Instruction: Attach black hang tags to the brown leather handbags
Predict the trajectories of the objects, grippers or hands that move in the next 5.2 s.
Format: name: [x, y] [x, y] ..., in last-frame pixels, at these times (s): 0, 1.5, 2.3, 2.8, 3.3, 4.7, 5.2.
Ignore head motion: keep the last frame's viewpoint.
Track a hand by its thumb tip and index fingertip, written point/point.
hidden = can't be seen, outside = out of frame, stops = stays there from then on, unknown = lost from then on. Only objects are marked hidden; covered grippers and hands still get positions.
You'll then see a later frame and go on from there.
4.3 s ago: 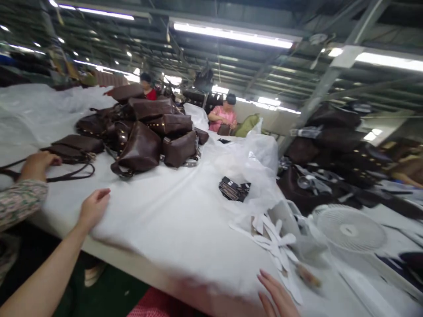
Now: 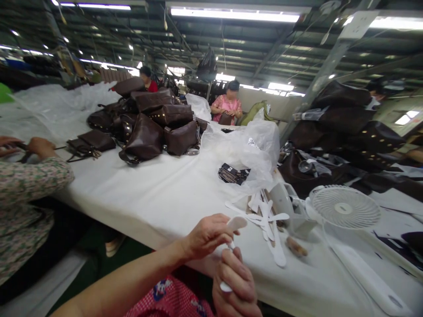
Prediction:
bunch of white protective strips: [230, 247] [223, 238] [228, 247] [240, 258] [236, 246] [261, 235] [255, 236]
left hand: [229, 238]/[234, 238] [226, 236]/[235, 250] [227, 251]/[230, 268] unknown

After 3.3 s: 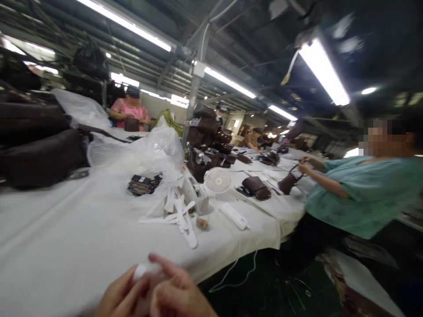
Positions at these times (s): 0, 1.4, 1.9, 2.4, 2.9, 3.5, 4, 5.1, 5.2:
bunch of white protective strips: [141, 273] [172, 239] [165, 245] [161, 234] [161, 227] [158, 218] [159, 217] [162, 220] [162, 220]
right hand: [158, 283]/[152, 257] [177, 228]/[174, 236] [166, 217]/[167, 221] [166, 214]/[170, 212] [167, 210]/[171, 213] [169, 212]/[172, 214] [177, 208]/[183, 204] [168, 211]/[171, 213] [166, 212]/[170, 213]

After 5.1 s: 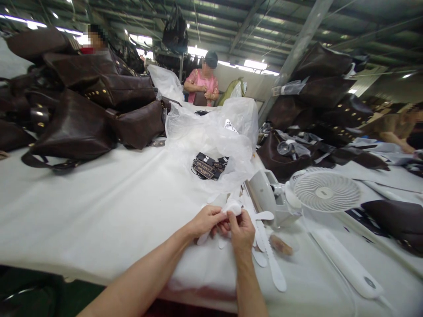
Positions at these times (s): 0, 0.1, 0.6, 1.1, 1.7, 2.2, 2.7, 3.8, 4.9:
bunch of white protective strips: [221, 217] [222, 218] [218, 224] [217, 224] [214, 230] [221, 223] [231, 223] [222, 231] [227, 226]
left hand: [231, 214]/[228, 223] [233, 217]/[229, 224] [229, 211]/[232, 225] [225, 210]/[222, 219] [220, 208]/[218, 214] [224, 206]/[221, 211] [234, 216]/[229, 219] [229, 213]/[226, 219] [227, 208]/[230, 209]
right hand: [231, 211]/[232, 211] [229, 211]/[231, 211] [235, 212]/[234, 214] [231, 208]/[229, 212] [238, 207]/[234, 206] [242, 207]/[238, 212] [237, 212]/[239, 206] [237, 214]/[236, 216] [246, 219]/[252, 212]

